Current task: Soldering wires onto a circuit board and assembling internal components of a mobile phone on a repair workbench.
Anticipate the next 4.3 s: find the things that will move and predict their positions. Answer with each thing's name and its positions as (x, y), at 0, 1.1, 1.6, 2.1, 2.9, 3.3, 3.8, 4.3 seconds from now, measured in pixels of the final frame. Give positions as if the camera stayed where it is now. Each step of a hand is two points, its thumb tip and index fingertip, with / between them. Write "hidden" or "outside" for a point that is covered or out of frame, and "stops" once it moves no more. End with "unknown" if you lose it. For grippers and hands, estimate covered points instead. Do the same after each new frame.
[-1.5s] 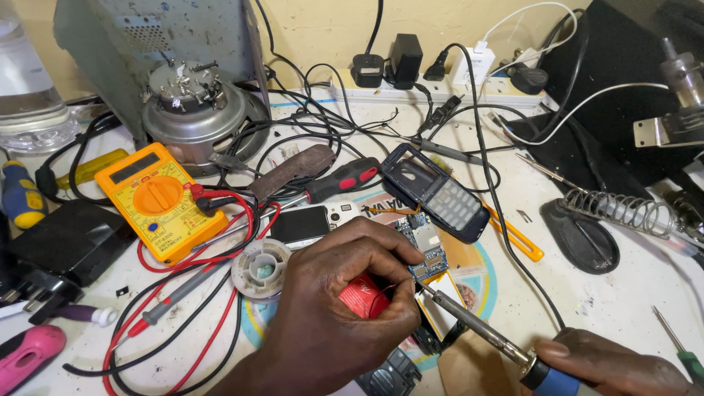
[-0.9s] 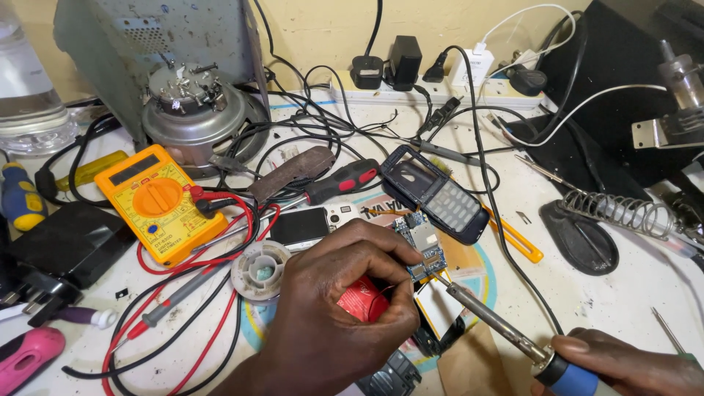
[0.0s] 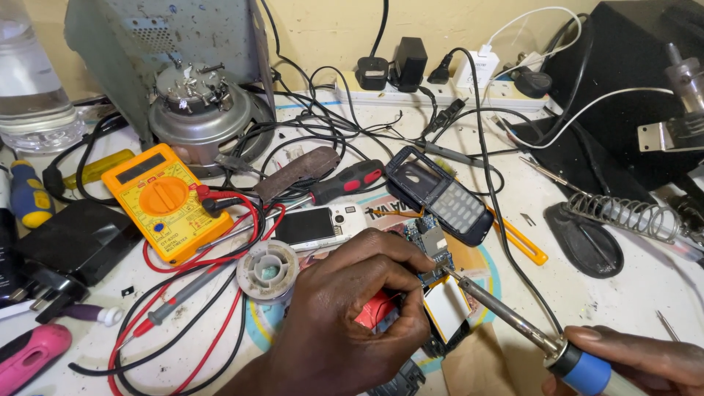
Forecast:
blue and grey soldering iron: (583, 371) (591, 346) outside (690, 228) outside stops
phone circuit board with attached screen: (437, 264) (432, 266) (418, 263) (418, 264) (415, 267) (405, 264) stops
left hand: (417, 288)/(417, 298) (416, 291)/(413, 297) (406, 267)/(416, 241) (400, 269)/(417, 243) (366, 288)/(425, 236) outside outside outside
right hand: outside/(579, 333) (600, 374)/(622, 329) outside outside/(684, 230) (473, 235)/(472, 228) (491, 236)/(493, 231) (490, 245)/(489, 240) (490, 244)/(490, 239)

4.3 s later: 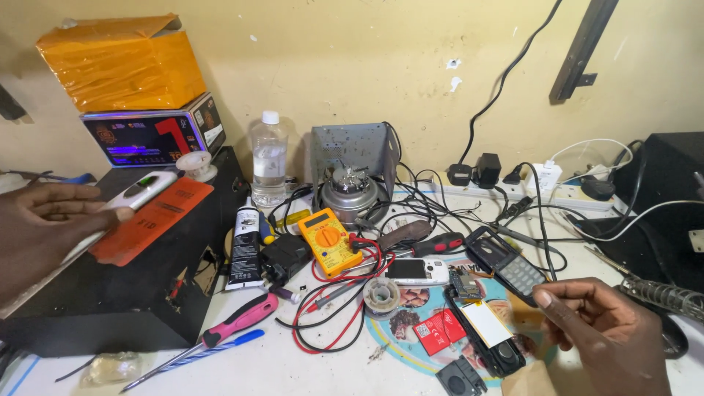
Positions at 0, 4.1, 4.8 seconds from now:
white smartphone with round camera: (116, 211) (164, 196) hidden
left hand: (133, 206)/(98, 196) (181, 201)/(171, 191) (431, 285)/(483, 272)
right hand: (538, 296)/(540, 294) (525, 294)/(523, 294) (473, 342)/(486, 303)

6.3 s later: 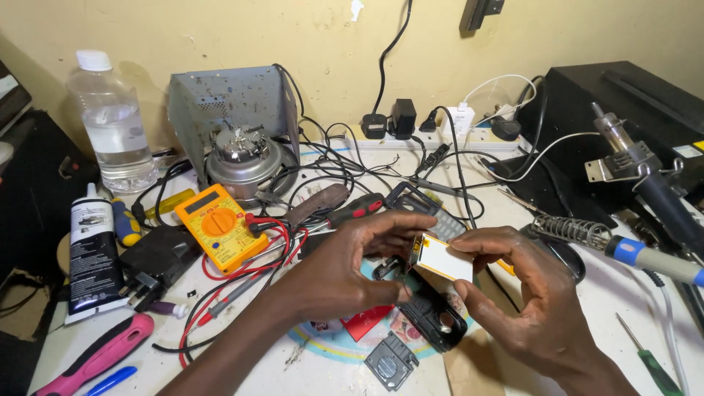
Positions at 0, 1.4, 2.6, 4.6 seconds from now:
blue and grey soldering iron: (625, 250) (625, 250) (625, 250) (662, 280)
phone circuit board with attached screen: (424, 253) (459, 277) (454, 304) (406, 316)
left hand: (412, 291)/(438, 224) (468, 278)/(447, 270) (492, 323)/(479, 314) (381, 302)/(391, 278)
right hand: (459, 283)/(456, 251) (520, 244)/(514, 259) (503, 278)/(491, 285) outside

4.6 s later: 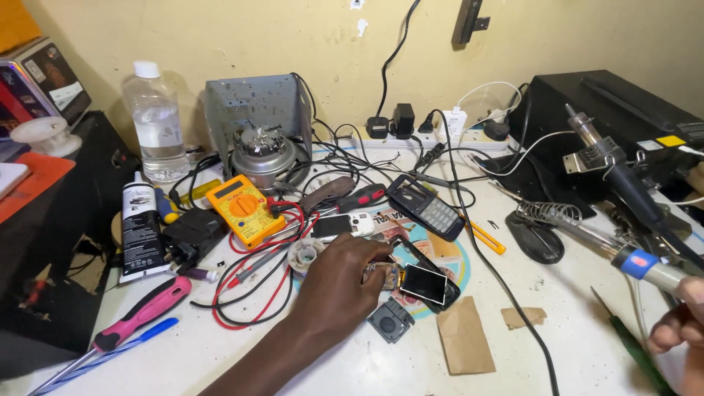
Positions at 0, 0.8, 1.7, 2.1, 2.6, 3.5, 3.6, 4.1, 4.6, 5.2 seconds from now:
blue and grey soldering iron: (636, 263) (437, 207) (472, 198) (497, 194) (483, 199) (502, 208) (473, 214) (478, 204) (458, 200) (427, 221)
flat brown abrasive file: (328, 192) (324, 196) (348, 194) (363, 205) (369, 210) (380, 216) (370, 214) (306, 187) stops
solder wire spool: (305, 255) (305, 255) (305, 255) hidden hidden hidden hidden (312, 269) (340, 253) (376, 287)
left hand: (382, 268)/(392, 250) (314, 281)/(330, 251) (349, 206)/(355, 203) (362, 217)/(379, 199) (361, 222)/(381, 201) (373, 230)/(394, 206) (369, 231)/(391, 203) (322, 296)/(330, 245) (357, 236)/(364, 239) (402, 277)/(402, 283)
right hand: outside (462, 193)/(455, 202) (496, 199)/(481, 192) (515, 210)/(507, 186) (491, 214)/(490, 187) (522, 205)/(499, 195) (493, 220)/(475, 207) (494, 203)/(479, 195) (481, 205)/(458, 187) (419, 271)/(421, 232)

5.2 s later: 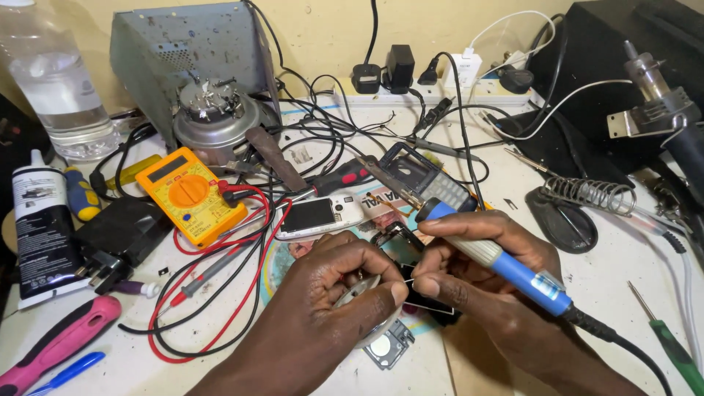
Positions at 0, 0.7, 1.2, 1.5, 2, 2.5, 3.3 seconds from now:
blue and grey soldering iron: (438, 217) (503, 201) (485, 234) stops
left hand: (401, 293)/(401, 300) (376, 278)/(360, 281) (358, 258)/(353, 279) (350, 255)/(352, 280) (350, 256)/(352, 280) (347, 256)/(348, 282) (339, 258)/(358, 279)
right hand: (424, 285)/(427, 229) (534, 180)/(486, 191) (498, 224)/(478, 219) (495, 226)/(478, 221) (496, 225)/(478, 221) (494, 223)/(475, 220) (496, 218)/(480, 220)

